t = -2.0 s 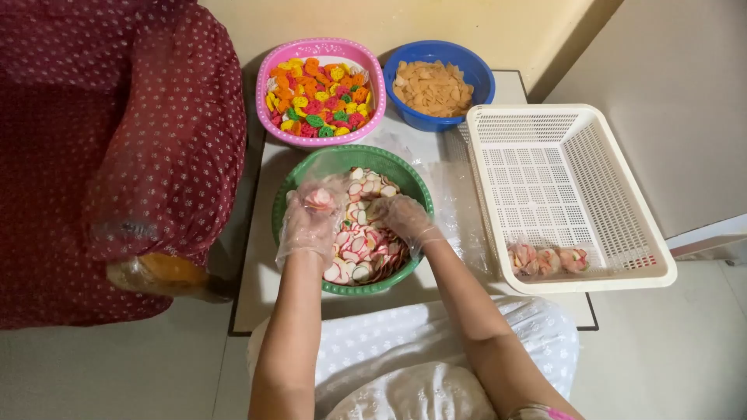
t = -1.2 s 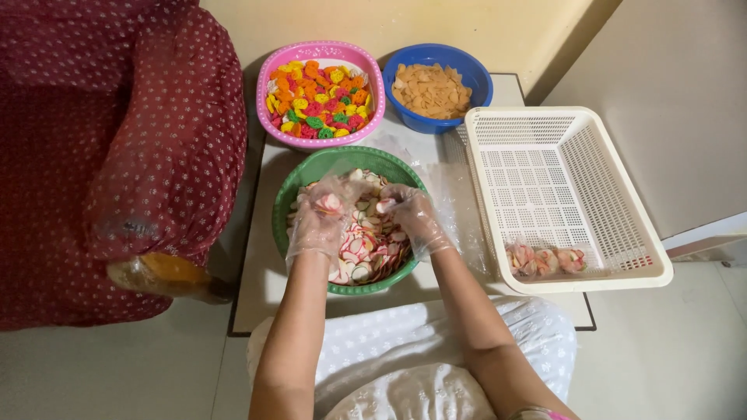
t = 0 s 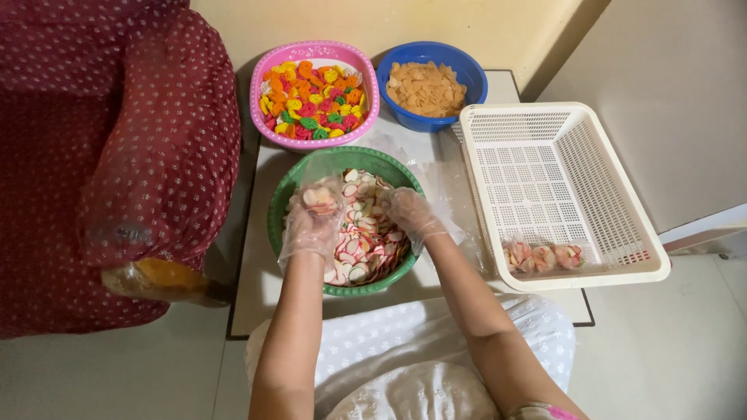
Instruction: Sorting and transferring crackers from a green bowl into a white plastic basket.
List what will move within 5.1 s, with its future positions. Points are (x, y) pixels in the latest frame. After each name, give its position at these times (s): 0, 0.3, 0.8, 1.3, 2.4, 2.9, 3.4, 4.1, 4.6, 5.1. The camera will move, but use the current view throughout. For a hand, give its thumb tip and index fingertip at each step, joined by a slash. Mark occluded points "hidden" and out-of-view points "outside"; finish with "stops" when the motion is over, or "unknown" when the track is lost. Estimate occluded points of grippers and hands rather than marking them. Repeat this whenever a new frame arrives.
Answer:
right hand: (379, 200)/(384, 200) (357, 227)/(361, 219) (368, 223)/(366, 220) (376, 193)/(373, 190) (361, 232)/(363, 226) (365, 225)/(362, 227) (384, 178)/(381, 172) (383, 176)/(380, 171) (406, 214)/(407, 221) (383, 227)/(387, 231)

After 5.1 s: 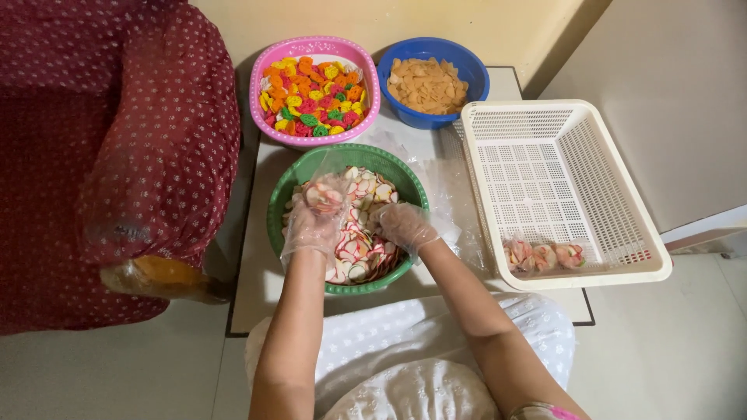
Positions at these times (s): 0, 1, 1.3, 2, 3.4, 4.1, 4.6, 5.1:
clear plastic bag of red-rimmed crackers: (324, 194) (324, 197) (326, 197) (336, 200) (321, 188) (335, 192) (344, 196) (354, 196)
left hand: (296, 195)/(310, 187) (299, 187)/(313, 187) (303, 185)/(312, 188) (311, 196)/(317, 189) (304, 189)/(309, 181) (309, 196)/(325, 184) (323, 197)/(340, 186) (328, 191)/(339, 209)
right hand: (382, 226)/(385, 230) (375, 226)/(379, 224) (377, 225)/(381, 229) (383, 174)/(376, 165) (373, 213)/(377, 210) (382, 173)/(381, 172) (348, 172)/(340, 155) (373, 189)/(369, 182)

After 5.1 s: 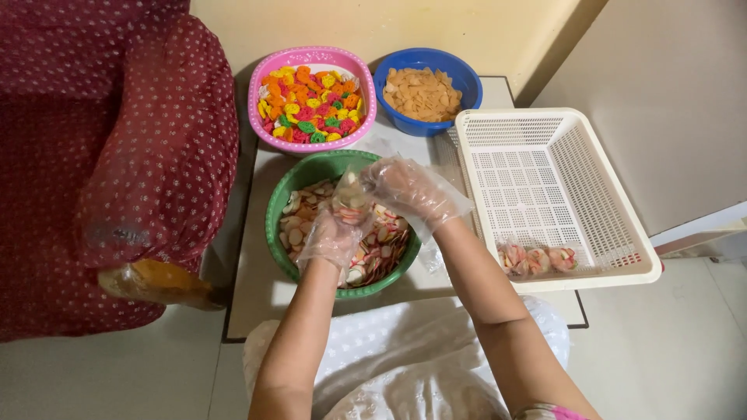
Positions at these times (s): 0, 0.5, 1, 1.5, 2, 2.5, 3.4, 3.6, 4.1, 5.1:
clear plastic bag of red-rimmed crackers: (351, 198) (389, 212) (451, 203) (564, 194) (577, 223) (585, 236) (568, 241) (568, 238) (575, 233) (582, 239)
left hand: (325, 194)/(336, 211) (359, 169)/(354, 168) (433, 181)/(428, 176) (545, 171)/(548, 175) (574, 202)/(577, 206) (604, 170)/(607, 207) (566, 200)/(566, 194) (562, 201)/(564, 194) (562, 201)/(565, 195) (553, 203)/(558, 196)
right hand: (371, 190)/(367, 183) (400, 188)/(410, 194) (471, 196)/(478, 190) (601, 181)/(608, 197) (598, 220)/(599, 217) (603, 236)/(605, 243) (583, 236)/(583, 237) (601, 230)/(604, 236) (590, 228)/(604, 230) (611, 236)/(610, 237)

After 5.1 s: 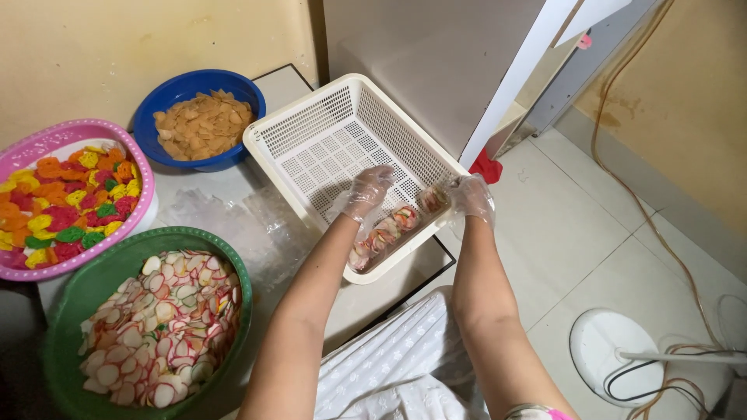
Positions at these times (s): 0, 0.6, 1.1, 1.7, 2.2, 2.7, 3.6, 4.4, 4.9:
clear plastic bag of red-rimmed crackers: (433, 199) (420, 216) stops
small clear plastic bag: hidden hidden hidden (285, 216) (246, 232) (163, 279) (148, 283) (167, 289) (142, 315)
left hand: (392, 179)/(393, 170) (364, 184)/(363, 174) (174, 271)/(166, 256) (154, 290)/(146, 280) (161, 297)/(148, 285) (155, 298)/(145, 292) (129, 303)/(119, 300) (150, 311)/(139, 306) (113, 333)/(92, 315)
right hand: (452, 188)/(453, 187) (397, 157)/(396, 146) (257, 232)/(256, 226) (296, 231)/(295, 222) (238, 214)/(238, 212) (158, 258)/(169, 256) (265, 233)/(267, 230) (186, 280)/(188, 269) (181, 288)/(178, 290)

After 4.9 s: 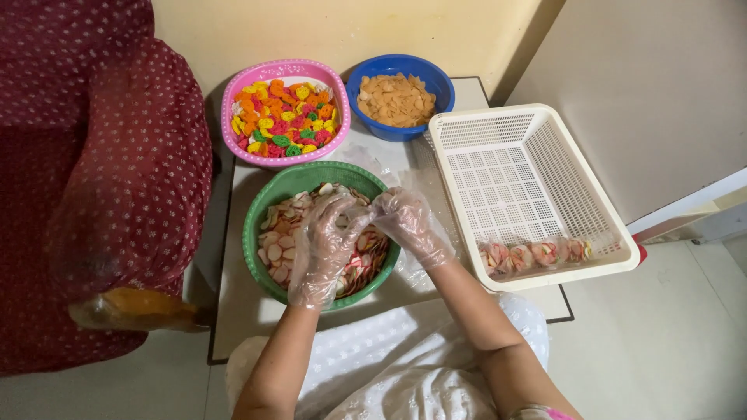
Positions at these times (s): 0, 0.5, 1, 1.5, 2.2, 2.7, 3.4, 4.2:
small clear plastic bag: (363, 219) (358, 216) (357, 218) (354, 218) (355, 218) (359, 216) (309, 215) (319, 216)
left hand: (372, 219)/(356, 201) (351, 210)/(345, 210) (352, 207)/(346, 208) (351, 210)/(342, 211) (352, 207)/(349, 202) (358, 218)/(361, 209) (303, 204)/(301, 194) (309, 209)/(314, 198)
right hand: (382, 215)/(380, 215) (367, 207)/(365, 205) (372, 211)/(369, 200) (370, 211)/(361, 201) (352, 218)/(357, 210) (373, 214)/(372, 192) (354, 238)/(358, 233) (348, 233)/(347, 233)

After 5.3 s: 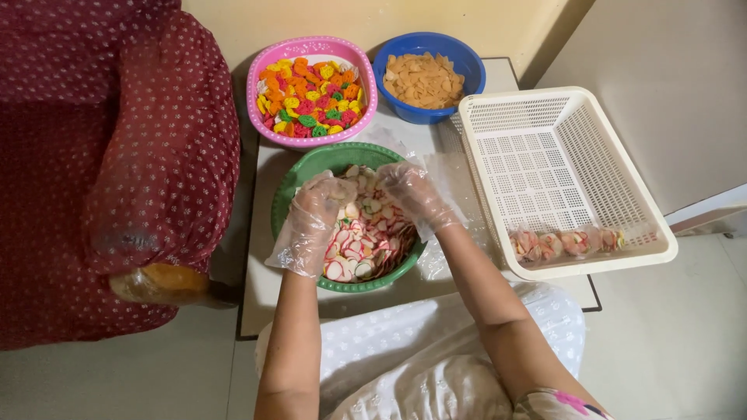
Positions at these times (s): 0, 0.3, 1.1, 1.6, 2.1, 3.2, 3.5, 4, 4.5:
right hand: (388, 184)/(374, 176) (391, 220)/(379, 211) (374, 202)/(376, 198) (361, 186)/(358, 186) (368, 197)/(368, 191) (369, 196)/(362, 188) (346, 189)/(335, 177) (377, 191)/(378, 189) (382, 211)/(384, 215)

